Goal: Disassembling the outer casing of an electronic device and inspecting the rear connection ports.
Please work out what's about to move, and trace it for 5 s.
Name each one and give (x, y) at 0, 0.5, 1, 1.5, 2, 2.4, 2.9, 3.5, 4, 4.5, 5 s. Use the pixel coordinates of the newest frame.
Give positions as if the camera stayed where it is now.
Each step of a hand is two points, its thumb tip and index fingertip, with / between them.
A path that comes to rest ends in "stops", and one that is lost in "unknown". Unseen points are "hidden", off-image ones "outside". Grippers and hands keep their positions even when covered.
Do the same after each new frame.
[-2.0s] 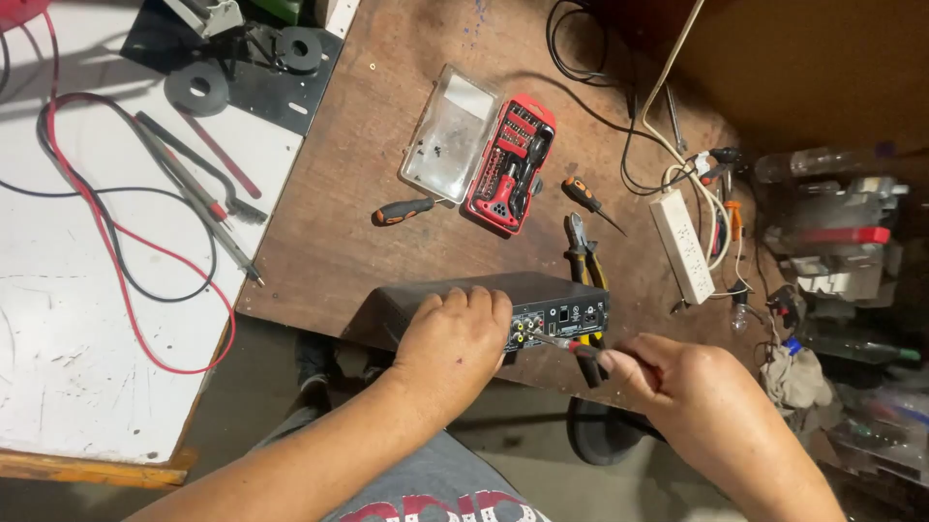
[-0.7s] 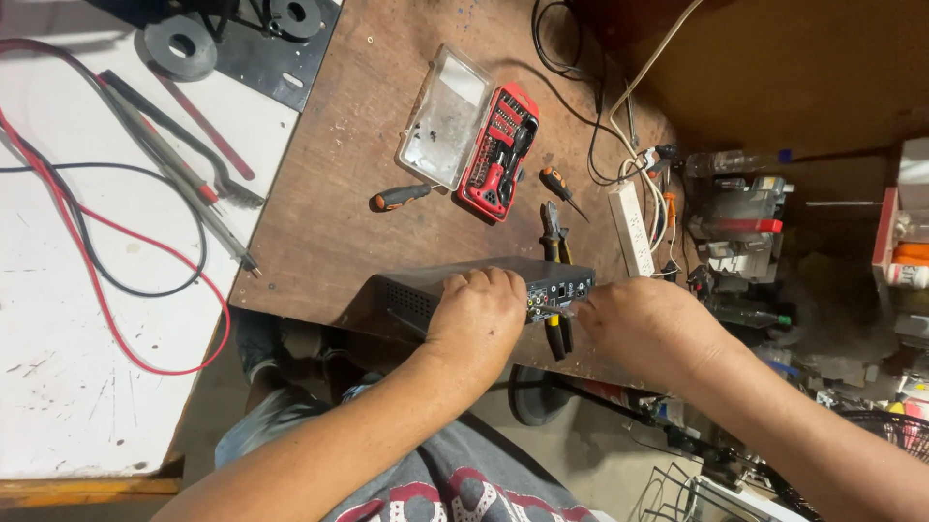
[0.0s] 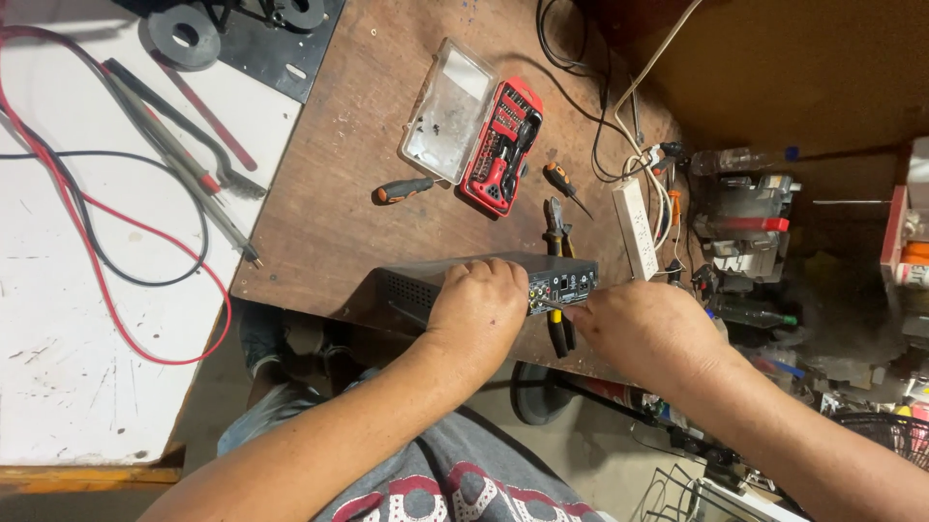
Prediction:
black set-top box: (489, 284) (489, 286) (490, 288) (490, 291) (490, 289) (491, 289) (492, 290) (493, 288) (503, 290) (514, 294) (518, 296)
red and black screwdriver: (569, 309) (570, 309) (571, 312) (569, 316) (566, 312) (562, 309) (565, 308) (600, 316) (647, 316) (618, 336) (578, 290)
left hand: (499, 291)/(501, 276) (498, 292)/(501, 277) (500, 294)/(503, 279) (500, 295)/(504, 280) (496, 292)/(502, 279) (498, 288)/(502, 273) (502, 291)/(505, 277) (504, 293)/(498, 281) (477, 287)/(493, 286) (544, 300)/(547, 292) (569, 298)/(534, 300)
right hand: (571, 301)/(607, 329) (580, 319)/(606, 318) (585, 319)/(608, 331) (564, 323)/(590, 309) (577, 326)/(600, 333) (602, 328)/(601, 315) (585, 311)/(596, 315) (699, 273)/(657, 260) (755, 330)/(641, 316) (697, 307)/(630, 304) (583, 298)/(620, 276)

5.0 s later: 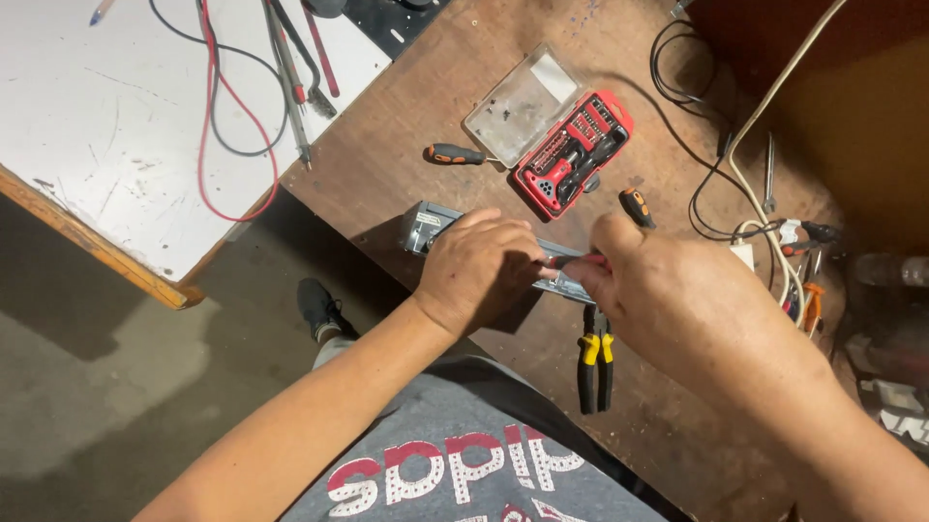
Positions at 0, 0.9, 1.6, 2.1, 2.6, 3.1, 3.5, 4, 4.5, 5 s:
red and black screwdriver: (569, 262) (559, 257) (563, 256) (566, 255) (569, 256) (581, 255) (586, 273) (583, 298) (573, 298) (582, 299)
left hand: (562, 275)/(529, 272) (551, 263)/(542, 250) (543, 252)/(555, 249) (534, 255)/(557, 220) (506, 253)/(554, 222) (527, 267)/(558, 231) (501, 256)/(543, 236) (519, 253)/(524, 243) (516, 270)/(523, 248) (514, 271)/(521, 251)
right hand: (572, 272)/(626, 262) (569, 262)/(588, 255) (592, 272)/(583, 272) (593, 263)/(592, 245) (611, 257)/(583, 233) (642, 271)/(591, 240) (615, 283)/(605, 257) (601, 317)/(592, 307) (588, 312)/(580, 310) (601, 305)/(585, 308)

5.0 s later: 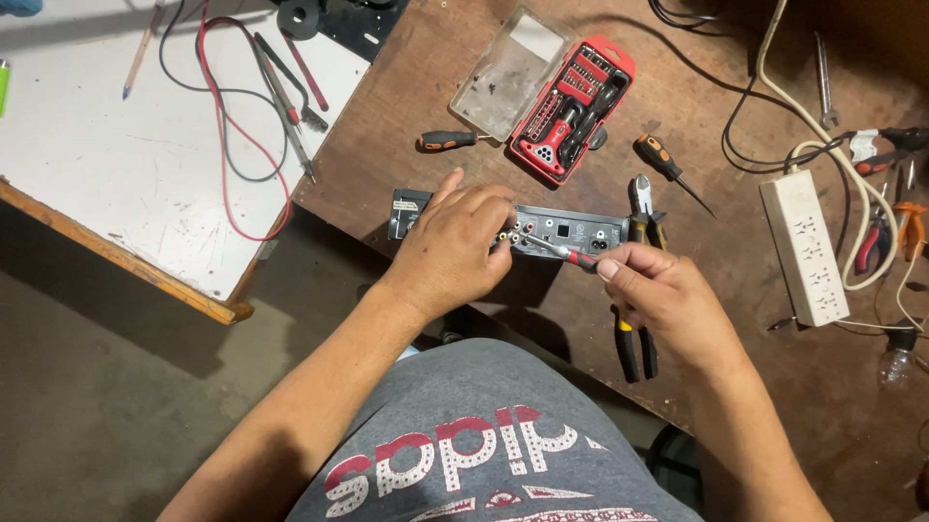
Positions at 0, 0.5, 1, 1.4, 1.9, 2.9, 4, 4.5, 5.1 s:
red and black screwdriver: (584, 261) (530, 292) (491, 292) (547, 294) (595, 258) (569, 251) (538, 242) (578, 247) (609, 267)
left hand: (508, 244)/(510, 222) (502, 235)/(512, 212) (502, 237)/(512, 211) (499, 247)/(511, 214) (515, 274)/(495, 225) (509, 275)/(498, 216) (507, 264)/(496, 219) (513, 250)/(498, 240) (479, 280)/(490, 199)
right hand: (603, 265)/(589, 271) (529, 312)/(517, 323) (482, 307)/(467, 310) (560, 311)/(539, 292) (626, 277)/(652, 258) (585, 249)/(612, 246) (545, 228)/(556, 216) (605, 272)/(598, 237) (632, 288)/(634, 266)

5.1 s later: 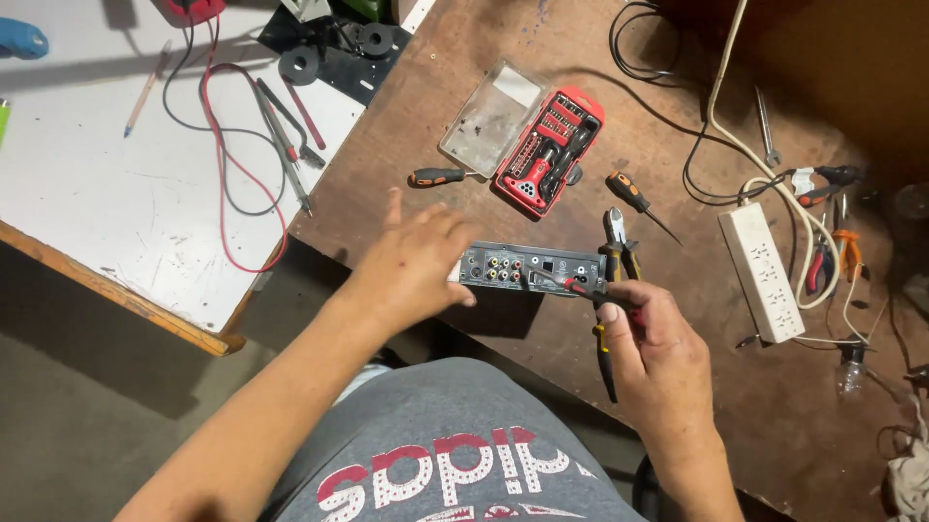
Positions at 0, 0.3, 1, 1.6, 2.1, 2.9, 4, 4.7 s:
red and black screwdriver: (589, 293) (557, 292) (522, 285) (509, 271) (520, 272) (509, 264) (514, 268) (494, 255)
left hand: (470, 307)/(479, 232) (455, 297)/(459, 232) (463, 302)/(459, 246) (462, 300)/(454, 250) (462, 298)/(451, 250) (456, 294)/(452, 252) stops
right hand: (611, 312)/(612, 292) (577, 314)/(584, 291) (537, 300)/(549, 292) (521, 285)/(526, 276) (540, 281)/(550, 281) (527, 276)/(528, 255) (539, 272)/(546, 263) (512, 267)/(501, 239)

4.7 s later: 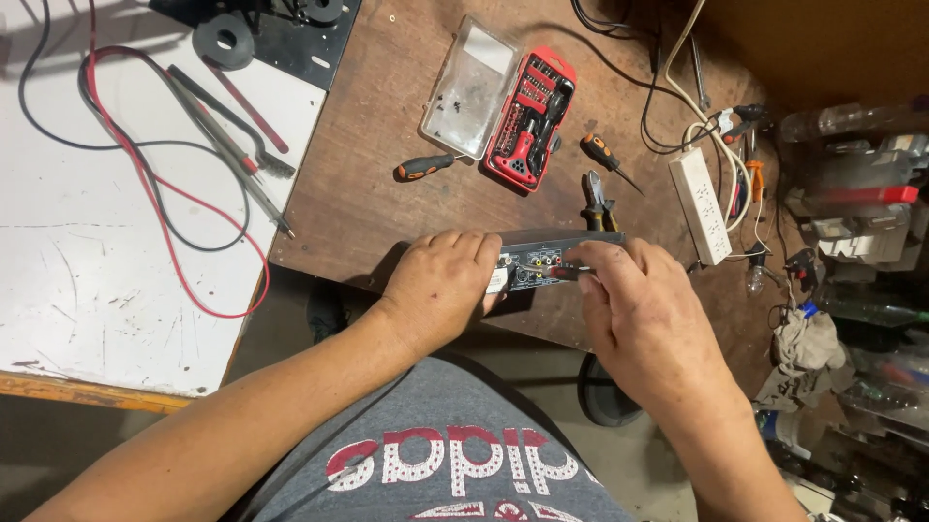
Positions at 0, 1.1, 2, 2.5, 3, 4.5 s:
black set-top box: (515, 262) (514, 261) (513, 262) (514, 262) (515, 262) (501, 222)
left hand: (489, 293)/(486, 255) (486, 296)/(486, 257) (481, 291)/(485, 257) (488, 294)/(486, 256) (485, 294)/(485, 257) (451, 249)/(417, 200)
right hand: (593, 283)/(576, 257) (573, 285)/(601, 233) (616, 308)/(588, 253) (581, 295)/(602, 238) (616, 311)/(585, 260) (547, 243)/(546, 213)

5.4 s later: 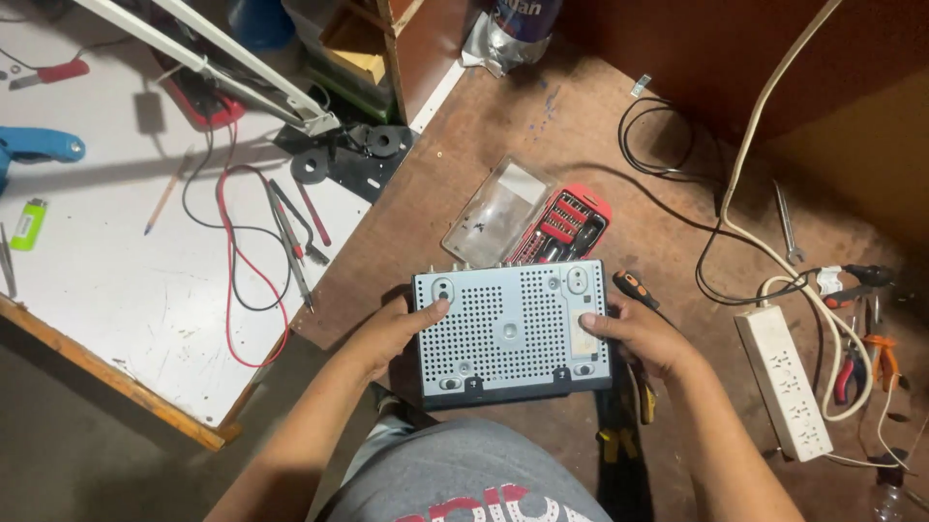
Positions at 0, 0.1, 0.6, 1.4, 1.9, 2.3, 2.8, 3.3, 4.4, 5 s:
black set-top box: (511, 332) (507, 338) (498, 367) (498, 374) (499, 369) (496, 382) (494, 380) (502, 384) (500, 375) (496, 377)
red and black screwdriver: hidden hidden hidden hidden (663, 384) (609, 379) (618, 403) (519, 459) (501, 429) (580, 404)
left hand: (462, 296)/(442, 280) (459, 330)/(446, 294) (424, 399)/(421, 329) (494, 381)/(501, 374) (461, 406)/(480, 337) (459, 415)/(463, 339) (409, 403)/(414, 335) (414, 407)/(420, 339) (408, 390)/(417, 329) (403, 394)/(416, 332)
right hand: (562, 315)/(566, 308) (562, 345)/(574, 316) (551, 407)/(574, 350) (554, 413)/(573, 355) (646, 388)/(647, 351) (656, 377)/(636, 364) (633, 430)/(621, 390) (521, 474)/(518, 456) (498, 444)/(473, 435) (569, 409)/(581, 397)

